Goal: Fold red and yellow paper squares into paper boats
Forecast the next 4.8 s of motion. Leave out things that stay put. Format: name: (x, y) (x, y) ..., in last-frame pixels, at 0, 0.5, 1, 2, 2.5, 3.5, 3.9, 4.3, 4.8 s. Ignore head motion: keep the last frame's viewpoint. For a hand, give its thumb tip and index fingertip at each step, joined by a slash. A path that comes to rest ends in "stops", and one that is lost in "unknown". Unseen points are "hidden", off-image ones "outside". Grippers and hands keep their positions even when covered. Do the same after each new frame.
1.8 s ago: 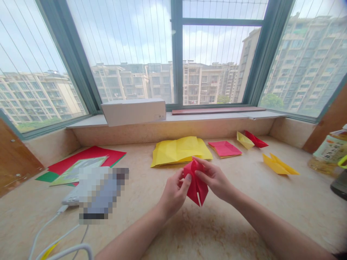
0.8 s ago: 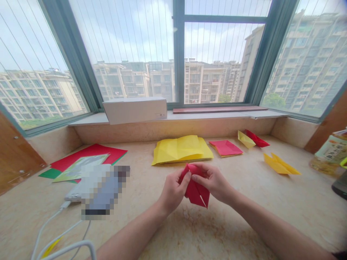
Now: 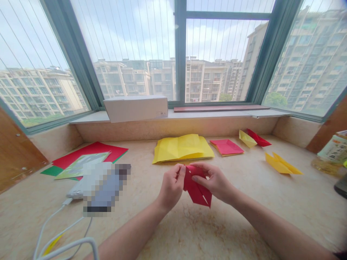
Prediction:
red origami paper boat: (197, 186) (197, 186) (192, 179) (195, 177) (194, 175) (191, 172) (193, 173) (195, 174) (197, 173)
left hand: (187, 167)/(188, 175) (186, 166)/(188, 174) (183, 163)/(183, 166) (195, 183)/(194, 180) (197, 177)/(193, 169) (197, 181)/(202, 166) (197, 180)/(202, 176) (202, 181)/(202, 182) (203, 184)/(200, 188)
right hand: (192, 178)/(190, 167) (193, 179)/(189, 168) (193, 185)/(188, 165) (197, 173)/(195, 165) (197, 172)/(193, 167) (193, 174)/(191, 169) (194, 172)/(194, 171) (196, 169)/(201, 174) (202, 161)/(199, 167)

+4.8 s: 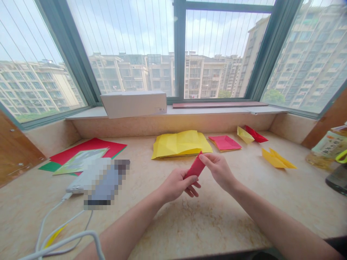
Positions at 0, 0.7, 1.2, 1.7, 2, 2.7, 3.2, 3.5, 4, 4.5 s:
red origami paper boat: (196, 168) (198, 167) (197, 163) (197, 162) (198, 164) (190, 158) (192, 164) (192, 165) stops
left hand: (201, 178)/(198, 183) (199, 176)/(198, 186) (195, 171)/(194, 180) (198, 172)/(196, 181) (198, 174)/(197, 187) (194, 172)/(195, 179) (192, 167)/(196, 162) (192, 170)/(197, 164) (192, 170)/(197, 172) (190, 168)/(195, 177)
right hand: (200, 156)/(197, 162) (205, 151)/(200, 155) (208, 148)/(197, 155) (203, 152)/(198, 160) (206, 151)/(199, 157) (195, 161)/(193, 160) (196, 161)/(195, 165) (195, 164)/(195, 166) stops

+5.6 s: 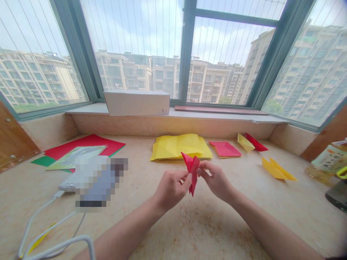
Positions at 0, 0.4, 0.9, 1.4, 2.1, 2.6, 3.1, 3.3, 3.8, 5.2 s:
red origami paper boat: (192, 170) (191, 172) (193, 181) (198, 179) (187, 166) (191, 167) (192, 167) (194, 171) (195, 174) (191, 178)
left hand: (192, 175)/(193, 186) (191, 172)/(192, 181) (194, 176)/(196, 182) (194, 170)/(200, 173) (191, 165)/(188, 167) (199, 178)/(196, 167) (194, 173)/(191, 162) (196, 176)/(195, 168) (195, 181)/(194, 163) (189, 175)/(192, 178)
right hand: (197, 170)/(195, 172) (196, 171)/(194, 173) (197, 169)/(200, 171) (202, 162)/(202, 168) (194, 174)/(192, 170) (196, 168)/(194, 168) (197, 169)/(194, 170) (194, 172)/(193, 169) (194, 175)/(192, 177) (193, 177)/(191, 177)

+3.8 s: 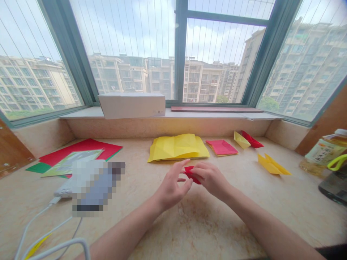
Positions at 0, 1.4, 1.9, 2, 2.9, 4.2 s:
red origami paper boat: (191, 174) (188, 178) (188, 180) (188, 180) (187, 176) (251, 157)
left hand: (192, 181)/(190, 163) (185, 175)/(189, 178) (186, 176)/(189, 178) (186, 176)/(189, 178) (183, 174)/(186, 178) (183, 171)/(184, 173)
right hand: (191, 175)/(189, 176) (190, 176)/(188, 177) (191, 177)/(188, 179) (192, 177)/(189, 179) (191, 177)/(188, 176) (261, 160)/(258, 159)

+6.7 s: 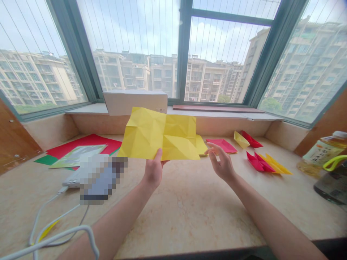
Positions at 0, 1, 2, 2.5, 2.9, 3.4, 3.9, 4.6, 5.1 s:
creased yellow paper sheet: (163, 135) (195, 157) (193, 149) (196, 147) (194, 146) (195, 149) (194, 138) (188, 140) (195, 147)
left hand: (162, 148)/(156, 139) (178, 157)/(180, 150) (172, 151)/(171, 148) (176, 156)/(174, 148) (177, 157)/(173, 150) (177, 158)/(175, 153) (178, 158)/(177, 158) (176, 154)/(175, 147) (187, 166)/(188, 160)
right hand: (210, 153)/(208, 144) (212, 147)/(210, 146) (215, 146)/(211, 147) (220, 149)/(217, 139) (213, 155)/(212, 150) (216, 156)/(214, 154) (212, 147)/(212, 147) (212, 147)/(216, 135) (203, 154)/(197, 149)

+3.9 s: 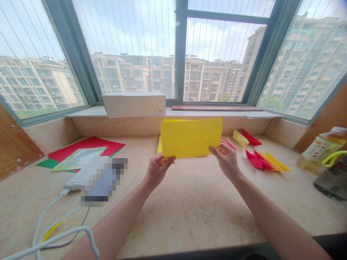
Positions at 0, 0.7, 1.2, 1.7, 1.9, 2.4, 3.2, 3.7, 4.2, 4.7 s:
creased yellow paper sheet: (191, 138) (186, 140) (192, 147) (190, 148) (191, 149) (190, 149) (190, 149) (193, 148) (191, 164) (194, 169)
left hand: (176, 158)/(175, 158) (174, 155)/(174, 147) (185, 166)/(187, 160) (183, 162)/(185, 159) (183, 163)/(184, 161) (184, 162)/(184, 162) (183, 162)/(185, 161) (183, 164)/(187, 163) (182, 162)/(186, 158) (181, 162)/(182, 155)
right hand: (210, 147)/(210, 146) (210, 147)/(214, 134) (201, 154)/(195, 149) (201, 154)/(194, 152) (201, 154)/(194, 153) (200, 154)/(195, 156) (200, 155)/(194, 155) (205, 150)/(199, 146) (200, 159)/(194, 153) (204, 157)/(201, 154)

